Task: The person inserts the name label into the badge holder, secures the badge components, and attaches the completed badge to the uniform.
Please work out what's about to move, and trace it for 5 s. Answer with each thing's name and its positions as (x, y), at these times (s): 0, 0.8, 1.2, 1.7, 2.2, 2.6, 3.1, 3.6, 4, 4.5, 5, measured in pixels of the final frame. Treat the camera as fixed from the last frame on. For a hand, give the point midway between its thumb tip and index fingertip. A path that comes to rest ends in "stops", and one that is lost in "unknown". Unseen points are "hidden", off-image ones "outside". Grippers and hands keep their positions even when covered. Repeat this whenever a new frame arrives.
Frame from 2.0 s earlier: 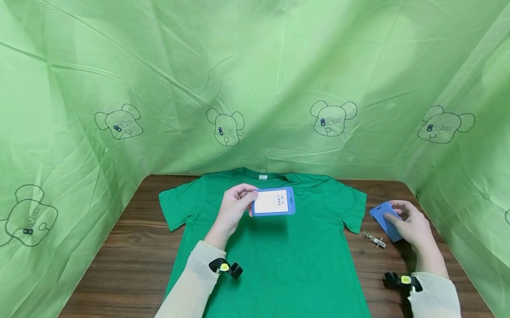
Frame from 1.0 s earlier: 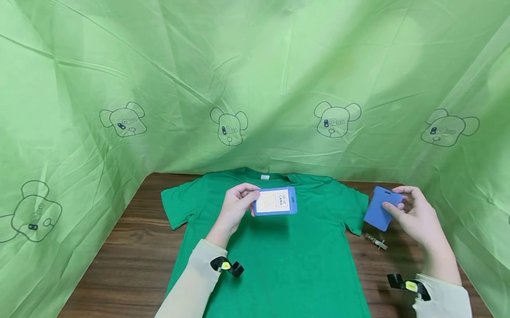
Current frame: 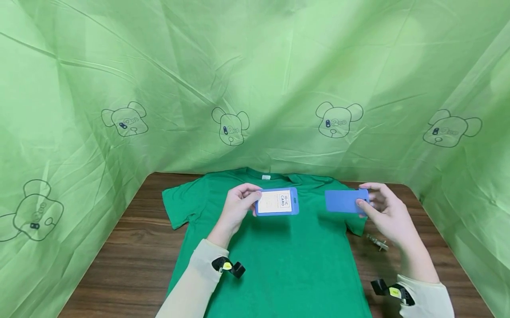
blue badge back cover: (347, 201) (325, 199) (315, 192) (313, 194) (311, 195) (309, 196) (308, 197) (306, 198) (303, 198) (299, 199) (296, 200)
right hand: (360, 195) (342, 193) (331, 184) (327, 188) (325, 188) (322, 189) (321, 189) (319, 190) (317, 190) (311, 192) (308, 191)

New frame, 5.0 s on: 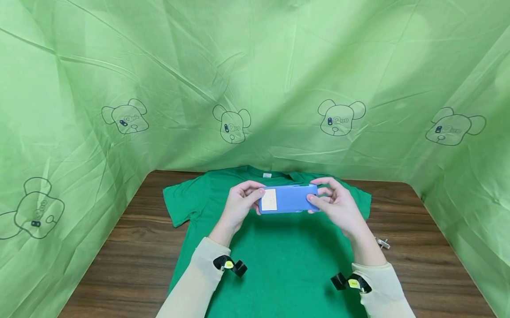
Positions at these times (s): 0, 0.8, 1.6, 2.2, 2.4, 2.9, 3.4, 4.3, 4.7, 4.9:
blue badge holder with ID card: (274, 200) (271, 199) (272, 196) (271, 196) (271, 196) (286, 197) (288, 197) (289, 197) (292, 197) (293, 198)
left hand: (264, 190) (265, 189) (266, 187) (265, 187) (266, 187) (269, 188) (270, 189) (270, 188) (274, 192) (278, 193)

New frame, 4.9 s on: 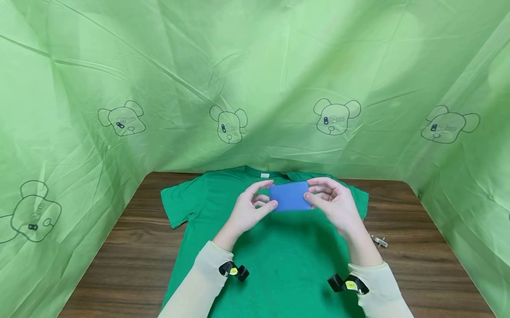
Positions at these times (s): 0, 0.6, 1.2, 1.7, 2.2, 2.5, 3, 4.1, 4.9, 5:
blue badge holder with ID card: (290, 197) (286, 200) stops
blue badge back cover: (290, 197) (286, 200) stops
metal badge clip: (379, 240) (379, 240) (379, 240) (379, 240) (379, 240) (379, 240) (379, 240) (376, 236) (373, 229) (372, 227)
left hand: (275, 193) (283, 198) (287, 202) stops
right hand: (306, 189) (300, 192) (296, 194) (296, 195) (303, 196) (307, 198) (331, 199) (378, 238) (372, 232) (372, 229)

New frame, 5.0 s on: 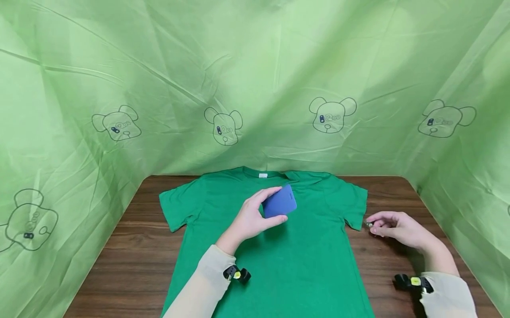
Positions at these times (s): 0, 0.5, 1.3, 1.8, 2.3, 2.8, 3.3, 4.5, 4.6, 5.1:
metal badge clip: (371, 225) (370, 214) (358, 207) (339, 197) (318, 188) (323, 191) (323, 190) (317, 190) (314, 190) (307, 192)
right hand: (371, 227) (371, 214) (359, 208) (341, 202) (323, 192) (323, 193) (320, 193) (318, 192) (318, 191) (312, 193)

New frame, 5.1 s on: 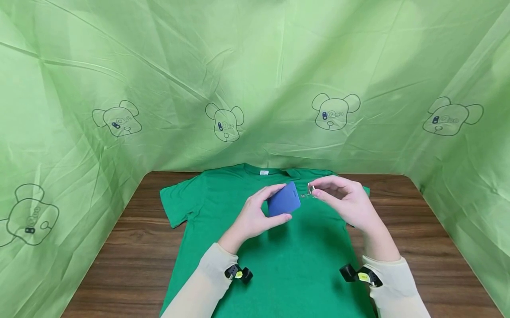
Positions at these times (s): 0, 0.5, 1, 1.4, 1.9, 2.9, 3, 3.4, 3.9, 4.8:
blue badge holder with ID card: (284, 200) (285, 201) (285, 201) (284, 200) (284, 202) (293, 204) (293, 204) (294, 206) (294, 207) (295, 217)
blue badge back cover: (284, 200) (285, 201) (285, 201) (284, 200) (284, 202) (293, 204) (293, 204) (294, 206) (294, 207) hidden
metal badge clip: (309, 191) (307, 189) (307, 187) (307, 185) (307, 183) (303, 180) (303, 180) (304, 180) (303, 181) (297, 192)
right hand: (314, 191) (311, 190) (311, 186) (306, 186) (300, 186) (303, 184) (303, 185) (303, 187) (302, 186) (297, 196)

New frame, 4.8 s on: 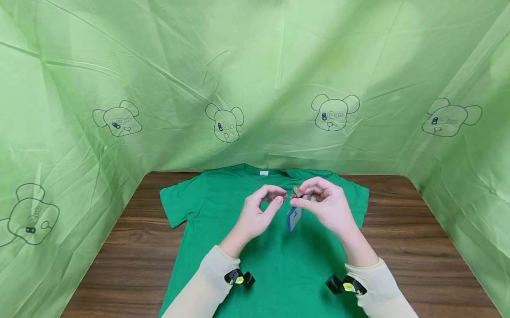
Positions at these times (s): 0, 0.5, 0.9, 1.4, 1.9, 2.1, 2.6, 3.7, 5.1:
blue badge holder with ID card: (294, 217) (292, 215) (285, 215) (282, 217) (288, 216) (289, 216) (288, 215) (288, 212) (284, 213)
metal badge clip: (296, 192) (286, 194) stops

